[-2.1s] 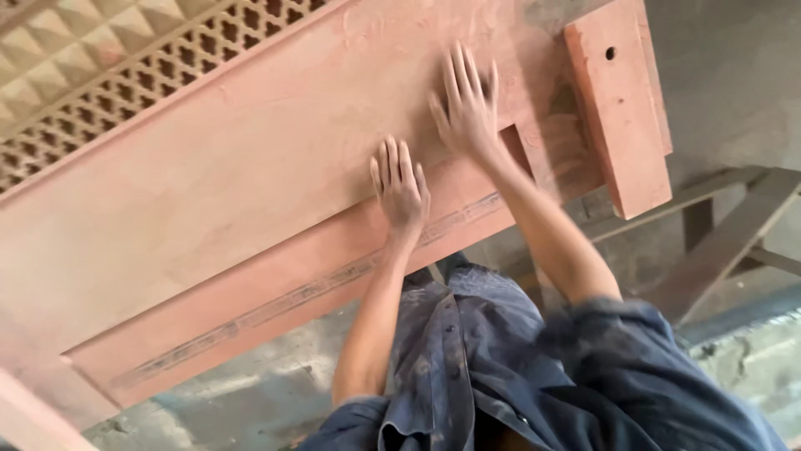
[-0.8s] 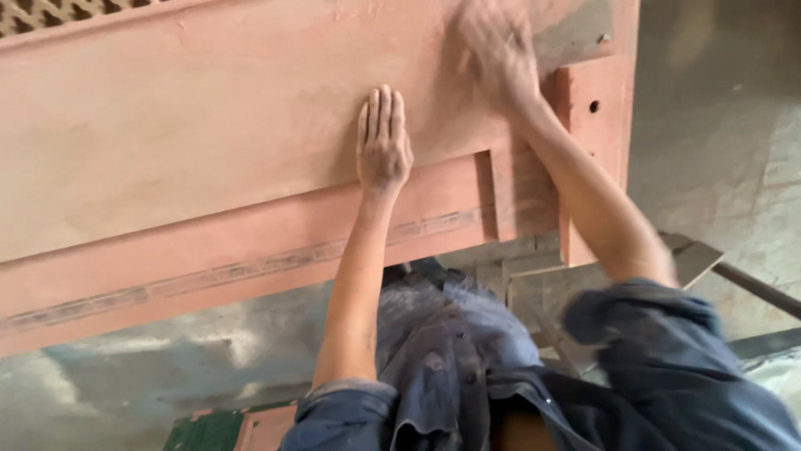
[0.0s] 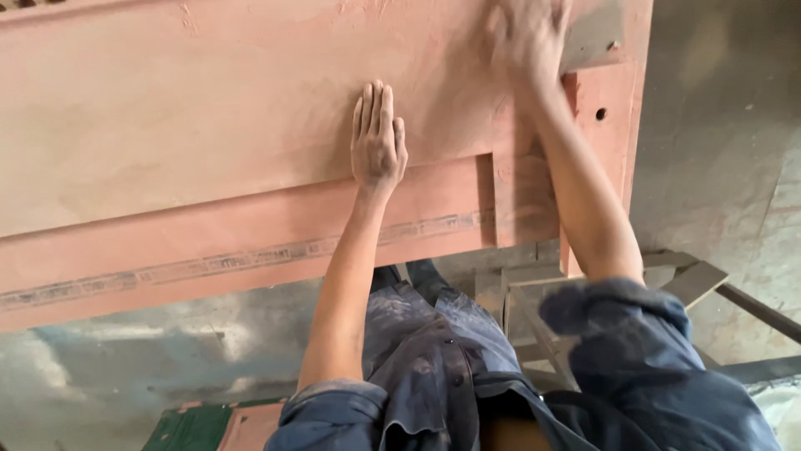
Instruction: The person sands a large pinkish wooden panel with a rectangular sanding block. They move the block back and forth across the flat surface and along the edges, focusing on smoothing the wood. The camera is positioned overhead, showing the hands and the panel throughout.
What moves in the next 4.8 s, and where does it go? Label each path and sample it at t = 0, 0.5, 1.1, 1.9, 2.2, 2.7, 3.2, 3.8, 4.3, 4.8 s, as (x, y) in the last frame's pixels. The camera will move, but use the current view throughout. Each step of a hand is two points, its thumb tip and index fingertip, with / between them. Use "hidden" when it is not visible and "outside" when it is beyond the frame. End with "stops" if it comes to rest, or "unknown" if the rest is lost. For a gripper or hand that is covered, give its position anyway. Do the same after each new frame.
rectangular sanding block: hidden hidden (496, 110) (478, 38) hidden hidden hidden (503, 121) (484, 135) (492, 133)
right hand: (479, 44)/(493, 6) (465, 41)/(490, 3) (444, 130)/(472, 89) (444, 90)/(473, 46) (437, 39)/outside (451, 40)/(466, 24) (472, 82)/(491, 58) (468, 149)/(495, 118) (453, 154)/(486, 128) (460, 154)/(482, 125)

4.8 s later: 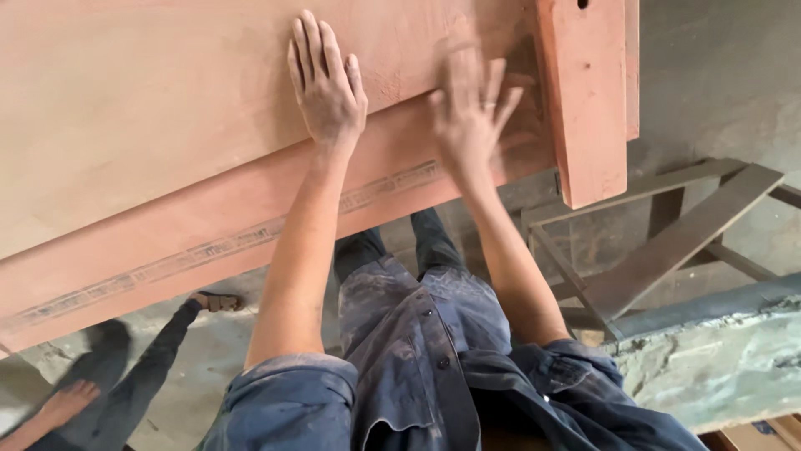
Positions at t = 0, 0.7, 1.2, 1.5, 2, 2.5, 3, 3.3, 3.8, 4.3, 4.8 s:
rectangular sanding block: (461, 68) (489, 48) (435, 92) (438, 93) (476, 52) (411, 95) (465, 53) (455, 56) (470, 35) outside outside
left hand: (354, 54)/(324, 20) (386, 72)/(379, 31) (386, 72)/(380, 28) (387, 71)/(383, 28) (383, 70)/(378, 27) (383, 68)/(376, 25) (383, 70)/(377, 28) (383, 69)/(377, 26) (381, 65)/(376, 26) stops
right hand: (429, 99)/(448, 61) (449, 82)/(477, 47) (417, 111)/(438, 68) (418, 109)/(444, 67) (440, 90)/(472, 58) (409, 110)/(425, 70) (448, 80)/(472, 47) (441, 91)/(460, 59) (461, 81)/(486, 44) (405, 36)/outside (407, 26)/outside

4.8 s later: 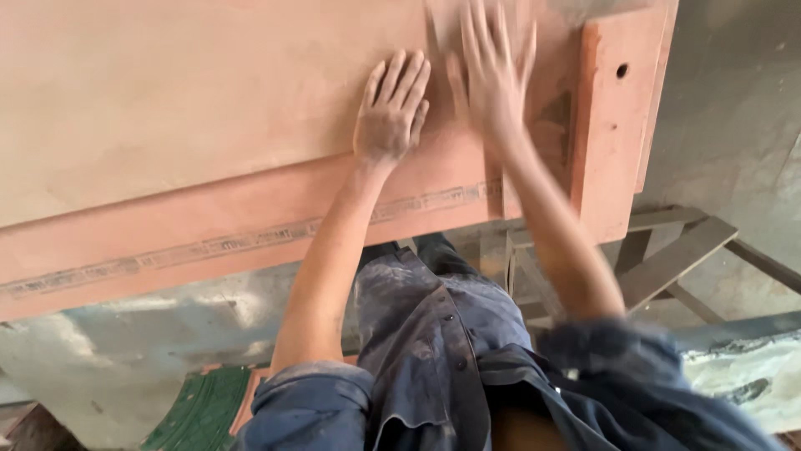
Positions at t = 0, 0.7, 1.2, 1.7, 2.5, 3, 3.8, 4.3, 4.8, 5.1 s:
rectangular sanding block: (458, 25) outside outside outside outside (412, 29) (379, 2) (431, 44) (413, 72) (423, 80)
left hand: (424, 97)/(424, 60) (423, 116)/(423, 78) (425, 116)/(425, 79) (428, 112)/(417, 68) (421, 102)/(404, 60) (400, 87)/(369, 52) (397, 87)/(364, 52) (418, 92)/(390, 52) (434, 100)/(413, 59) (457, 92)/(424, 55)
right hand: (453, 68)/(468, 28) (453, 23)/outside (444, 2)/outside (425, 5)/outside (448, 1)/outside (444, 27)/outside (449, 14)/outside (429, 93)/(419, 62) (575, 137)/(617, 108) (532, 114)/(576, 80)

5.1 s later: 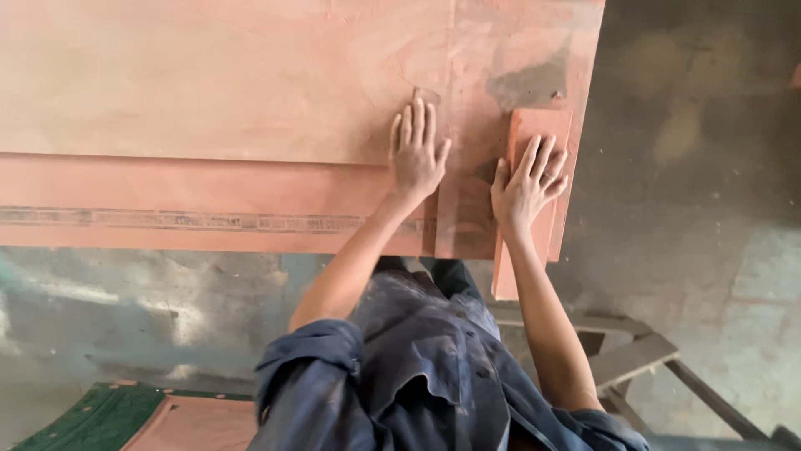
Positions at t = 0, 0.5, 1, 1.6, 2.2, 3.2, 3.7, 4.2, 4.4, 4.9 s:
rectangular sanding block: (421, 113) (426, 82) (430, 53) (444, 39) (440, 130) (392, 19) (466, 16) (474, 21) (422, 25) (468, 20)
left hand: (447, 129)/(424, 92) (459, 112)/(432, 74) (462, 97)/(434, 59) (479, 99)/(450, 57) (477, 133)/(451, 91) (481, 17)/outside (486, 38)/(460, 1) (511, 43)/outside (473, 20)/outside (501, 19)/outside
right hand: (506, 162)/(543, 139) (502, 163)/(535, 139) (510, 129)/(530, 116) (506, 107)/(528, 90) (505, 112)/(529, 95) (508, 117)/(528, 99) stops

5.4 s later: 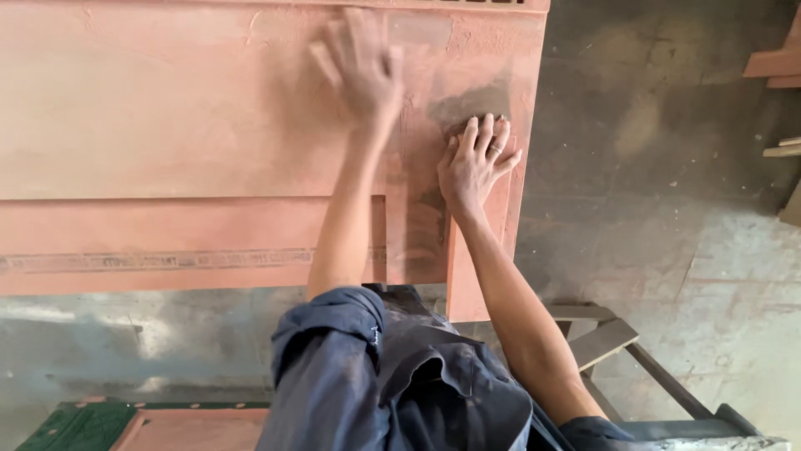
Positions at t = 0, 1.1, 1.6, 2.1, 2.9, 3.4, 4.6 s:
rectangular sanding block: (350, 35) (378, 83) (381, 114) (384, 61) (372, 136) (385, 156) (378, 102)
left hand: (415, 35)/outside (423, 118)/(392, 80) (420, 107)/(389, 70) (419, 93)/(387, 57) (413, 149)/(376, 113) (421, 169)/(390, 137) (416, 121)/(379, 85)
right hand: (456, 139)/(474, 119) (455, 121)/(474, 101) (455, 120)/(473, 101) (454, 122)/(472, 101) (455, 124)/(472, 106) stops

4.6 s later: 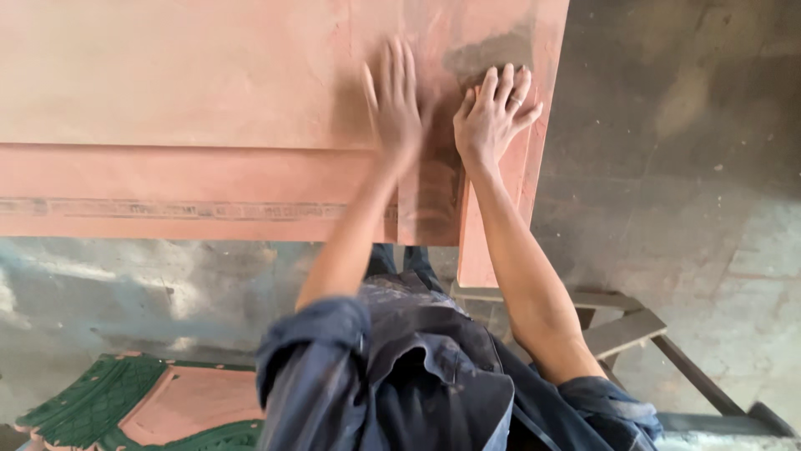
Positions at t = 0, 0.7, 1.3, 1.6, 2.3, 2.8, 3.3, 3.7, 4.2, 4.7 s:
rectangular sanding block: (396, 60) (395, 115) (406, 123) (418, 157) (418, 147) (418, 140) (420, 149) (414, 118) (387, 146) (424, 126)
left hand: (434, 82)/(396, 42) (430, 131)/(402, 100) (364, 120)/(349, 88) (366, 117)/(350, 86) (369, 117)/(354, 85) (369, 111)/(352, 78) (367, 116)/(352, 85) (365, 121)/(369, 94) stops
right hand: (475, 95)/(494, 75) (480, 82)/(501, 60) (385, 146)/(401, 112) (392, 166)/(417, 133) (391, 134)/(412, 98) (398, 144)/(415, 110) (404, 151)/(419, 120) (395, 148)/(406, 117) (393, 149)/(405, 116) (403, 144)/(425, 118)

